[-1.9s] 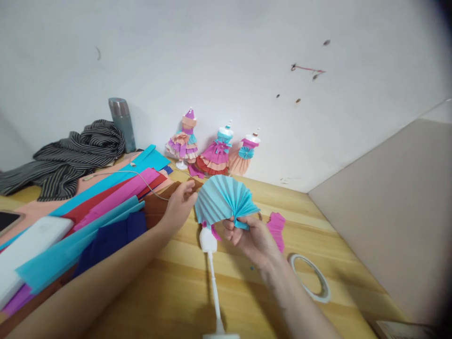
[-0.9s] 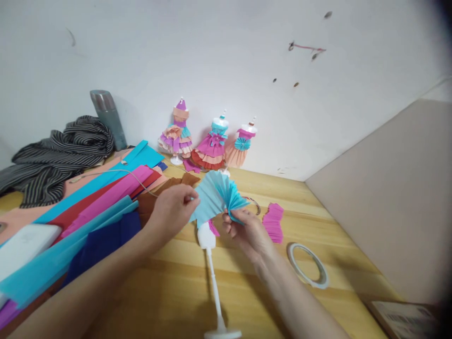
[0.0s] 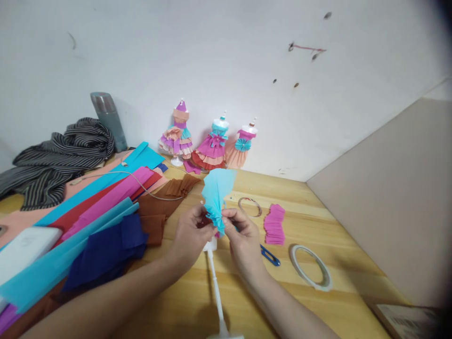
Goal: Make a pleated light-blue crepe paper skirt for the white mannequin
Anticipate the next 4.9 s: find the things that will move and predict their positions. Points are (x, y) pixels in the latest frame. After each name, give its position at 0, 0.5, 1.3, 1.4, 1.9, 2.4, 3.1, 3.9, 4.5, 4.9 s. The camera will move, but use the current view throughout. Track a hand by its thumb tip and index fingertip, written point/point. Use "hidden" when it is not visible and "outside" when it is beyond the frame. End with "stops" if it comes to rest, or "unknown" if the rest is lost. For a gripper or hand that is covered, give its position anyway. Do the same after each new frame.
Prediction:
pleated light-blue crepe paper strip: (216, 198) (218, 197) (212, 205) (211, 204) (226, 212) (231, 215) (233, 220) (206, 219) (207, 225) (208, 233)
left hand: (225, 225)/(216, 219) (224, 224)/(217, 222) (216, 213)/(209, 215) (217, 214)/(210, 217) (219, 220)/(219, 232) (219, 225)/(225, 204) (225, 230)/(229, 230) (196, 190)/(194, 198) (192, 193)/(191, 203) (202, 204)/(206, 207)
right hand: (220, 218)/(221, 217) (220, 218)/(219, 218) (227, 226)/(217, 211) (223, 232)/(210, 213) (227, 217)/(223, 211) (233, 217)/(228, 214) (230, 224)/(224, 220) (216, 230)/(210, 207) (222, 212)/(212, 233) (231, 209)/(214, 203)

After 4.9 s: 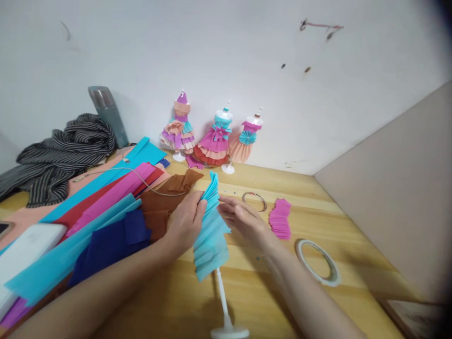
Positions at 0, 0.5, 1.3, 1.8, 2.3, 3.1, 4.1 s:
pleated light-blue crepe paper strip: (211, 229) (217, 240) (215, 240) (208, 240) (213, 245) (209, 256) (204, 230)
left hand: (205, 199)/(209, 203) (216, 217)/(223, 206) (216, 212)/(222, 213) (204, 205)/(210, 202) (213, 215)/(219, 216) (219, 219)/(220, 224) (212, 226)/(214, 227)
right hand: (235, 204)/(218, 198) (235, 207)/(230, 201) (252, 195)/(242, 194) (214, 221)/(219, 225) (225, 211)/(225, 214) (221, 226)/(217, 215) (236, 205)/(234, 208)

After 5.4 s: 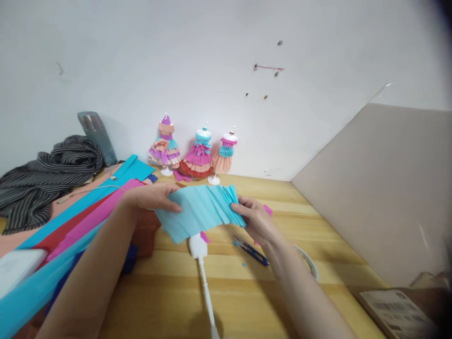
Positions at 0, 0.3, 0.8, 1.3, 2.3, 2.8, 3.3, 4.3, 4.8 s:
pleated light-blue crepe paper strip: (200, 209) (178, 220) (178, 227) (182, 228) (171, 221) (169, 222) (178, 209) (203, 184) (228, 178)
white mannequin with pink paper bodice: (198, 246) (198, 246) (198, 246) (198, 246) (197, 249) (198, 249) (208, 233) (237, 206) (214, 232)
left hand: (181, 214)/(185, 210) (163, 211)/(168, 207) (168, 220)/(165, 213) (189, 228)/(180, 236) (190, 233)/(186, 246) (191, 234)/(190, 246) (206, 224)/(205, 229) (230, 214)/(231, 210) (210, 217)/(221, 231)
right hand: (229, 206)/(225, 205) (202, 227)/(203, 226) (204, 230)/(201, 217) (208, 229)/(207, 236) (204, 223)/(206, 230) (197, 231)/(205, 232) (210, 218)/(217, 221) (238, 215)/(236, 214) (259, 196)/(248, 175)

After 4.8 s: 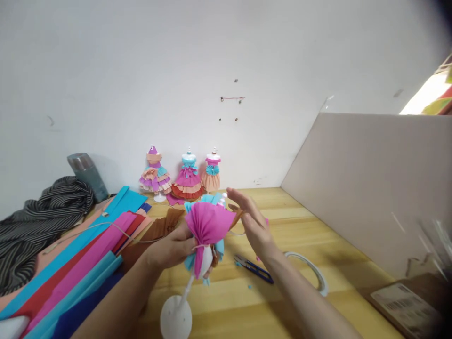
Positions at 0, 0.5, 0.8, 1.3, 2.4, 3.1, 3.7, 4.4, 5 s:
pleated light-blue crepe paper strip: (212, 201) (225, 252) (227, 207) (237, 209) (226, 204) (214, 207) (196, 204) (178, 201) (169, 219)
white mannequin with pink paper bodice: (201, 258) (195, 258) (218, 239) hidden (226, 235) (202, 226) (200, 217) (202, 211) (223, 240)
left hand: (198, 243)/(214, 254) (189, 244)/(197, 244) (211, 254)/(211, 254) unknown
right hand: (242, 213)/(232, 193) (233, 235)/(219, 229) (229, 233)/(227, 225) (237, 230)/(239, 235) (239, 219)/(233, 211) (218, 233)/(215, 229) (197, 248)/(201, 249) (204, 241)/(203, 244) (231, 281)/(229, 280)

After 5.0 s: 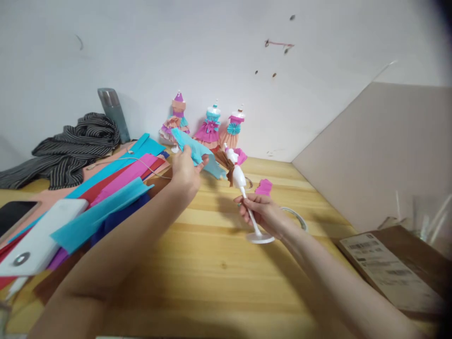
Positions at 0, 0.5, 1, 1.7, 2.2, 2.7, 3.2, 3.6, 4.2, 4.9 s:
pleated light-blue crepe paper strip: (197, 151) (183, 176) (212, 205) (224, 199) (209, 211) (196, 232) (195, 233) (198, 234) (202, 233) (203, 230)
white mannequin with pink paper bodice: (239, 176) (226, 231) (230, 233) (230, 233) (230, 233) (230, 233) (228, 229) (244, 214) stops
left hand: (189, 147)/(192, 150) (176, 171)/(184, 177) (217, 220)/(219, 212) (222, 234)/(228, 239) (209, 235)/(217, 225) (182, 209)/(180, 193) (176, 207)/(180, 193) (188, 209)/(182, 188) (204, 237)/(202, 235) (209, 277)/(203, 266)
right hand: (240, 201)/(237, 204) (248, 243)/(242, 242) (224, 228)/(222, 212) (244, 216)/(242, 216) (214, 251)/(210, 252) (219, 249)/(212, 242) (236, 233)/(233, 229) (243, 218)/(240, 215) (220, 284)/(214, 259) (223, 252)/(228, 249)

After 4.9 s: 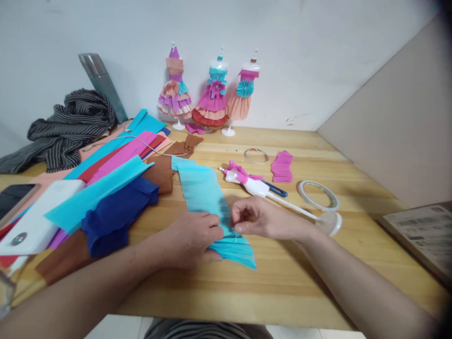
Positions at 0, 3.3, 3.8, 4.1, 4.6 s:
small light-blue scrap of tape: (235, 235) (351, 156) (317, 187) stops
left hand: (217, 257)/(210, 245) (215, 242)/(208, 242) (215, 242)/(208, 242) (216, 242)/(209, 242) (218, 247)/(210, 242)
right hand: (232, 230)/(239, 227) (351, 165)/(354, 166) (317, 176)/(319, 172) (318, 180)/(320, 179) (253, 227)/(248, 218)

